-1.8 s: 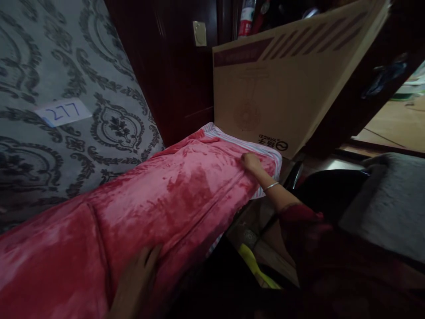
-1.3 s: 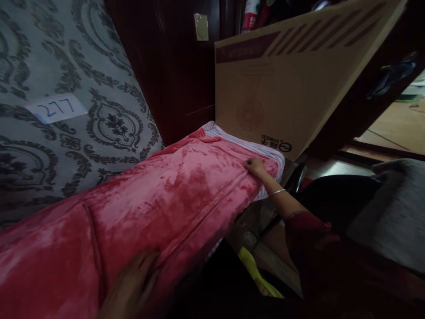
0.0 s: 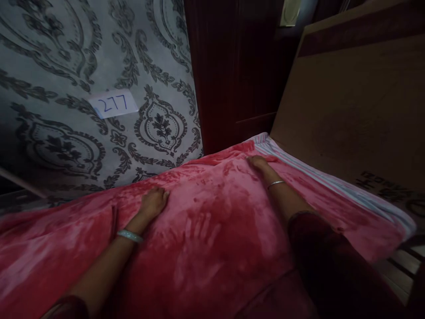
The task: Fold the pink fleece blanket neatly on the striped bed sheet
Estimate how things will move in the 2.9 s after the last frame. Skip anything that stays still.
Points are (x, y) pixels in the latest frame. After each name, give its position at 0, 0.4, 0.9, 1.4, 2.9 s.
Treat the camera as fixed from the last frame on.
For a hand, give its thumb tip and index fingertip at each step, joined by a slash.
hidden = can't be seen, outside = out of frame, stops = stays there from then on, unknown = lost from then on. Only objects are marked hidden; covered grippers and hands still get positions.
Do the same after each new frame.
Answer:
pink fleece blanket: (169, 237) (170, 232) (171, 227) (171, 231) (167, 232)
left hand: (167, 191)/(165, 193) (164, 188)/(162, 192) (164, 186)/(161, 192) (165, 185)/(160, 189) (226, 248)/(228, 222)
right hand: (243, 159)/(248, 160) (247, 161)/(250, 160) (249, 162)/(252, 163) (276, 176)/(279, 180) (315, 210)/(329, 216)

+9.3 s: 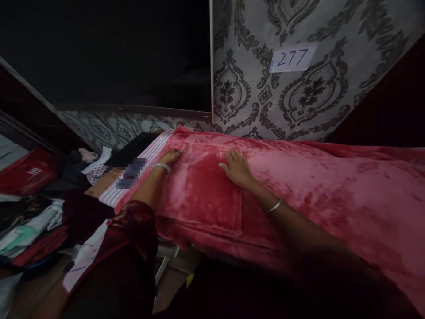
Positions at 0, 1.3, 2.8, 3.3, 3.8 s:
pink fleece blanket: (276, 193) (278, 196) (293, 184) stops
left hand: (182, 150)/(180, 153) (166, 190)/(161, 179) (345, 276)/(382, 280) (346, 247)/(368, 245) (306, 207)/(315, 199)
right hand: (219, 164)/(225, 153) (212, 223)/(211, 200) (284, 216)/(287, 198) unknown

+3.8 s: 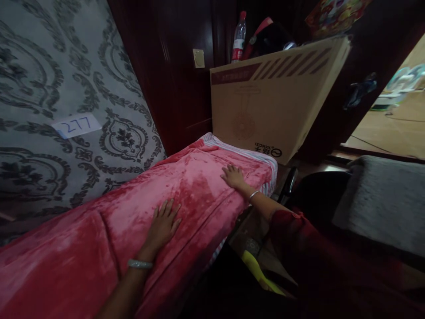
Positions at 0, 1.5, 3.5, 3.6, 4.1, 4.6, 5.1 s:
pink fleece blanket: (145, 217) (127, 245) (114, 265) (117, 261) (110, 271) (111, 260) (116, 263)
left hand: (178, 218)/(181, 206) (161, 202)/(161, 197) (120, 200)/(119, 202) (118, 200)/(117, 203) (152, 205)/(144, 194) (155, 210)/(150, 201) (185, 243)/(186, 241)
right hand: (221, 175)/(222, 169) (210, 162)/(207, 160) (153, 285)/(133, 293) (153, 286)/(134, 293) (172, 230)/(167, 212) (213, 217)/(206, 200) (206, 212)/(202, 210)

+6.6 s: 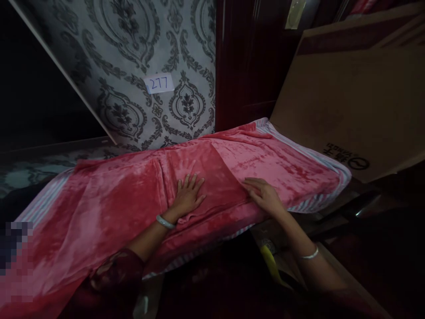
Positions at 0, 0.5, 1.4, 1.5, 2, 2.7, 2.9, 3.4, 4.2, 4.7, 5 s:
left hand: (204, 196)/(203, 180) (199, 195)/(192, 180) (171, 155)/(170, 157) (170, 155)/(169, 157) (173, 154)/(169, 150) (188, 163)/(178, 156) (186, 159)/(177, 154) (198, 191)/(191, 176) (174, 177)/(175, 172) (182, 185)/(172, 172) (181, 193)/(174, 176)
right hand: (247, 189)/(238, 182) (212, 189)/(210, 176) (194, 152)/(196, 147) (195, 153)/(197, 148) (195, 153)/(197, 149) (196, 154)/(198, 149) (201, 152)/(203, 146) (218, 163)/(222, 164) (217, 160)/(221, 162) (222, 164)/(226, 169) (225, 168)/(227, 170)

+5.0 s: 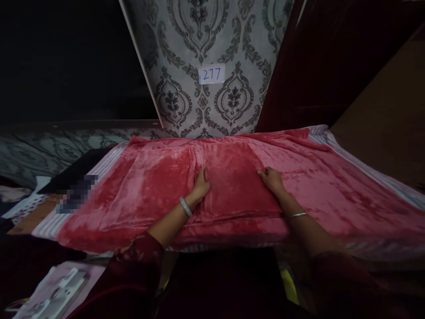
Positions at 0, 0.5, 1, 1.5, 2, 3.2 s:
left hand: (209, 183)/(205, 166) (213, 204)/(212, 181) (195, 184)/(189, 171) (199, 186)/(195, 173) (213, 205)/(216, 198) (213, 207)/(216, 199)
right hand: (259, 171)/(261, 173) (263, 193)/(268, 179) (232, 175)/(232, 161) (222, 176)/(222, 165) (208, 180)/(207, 169) (263, 188)/(266, 176)

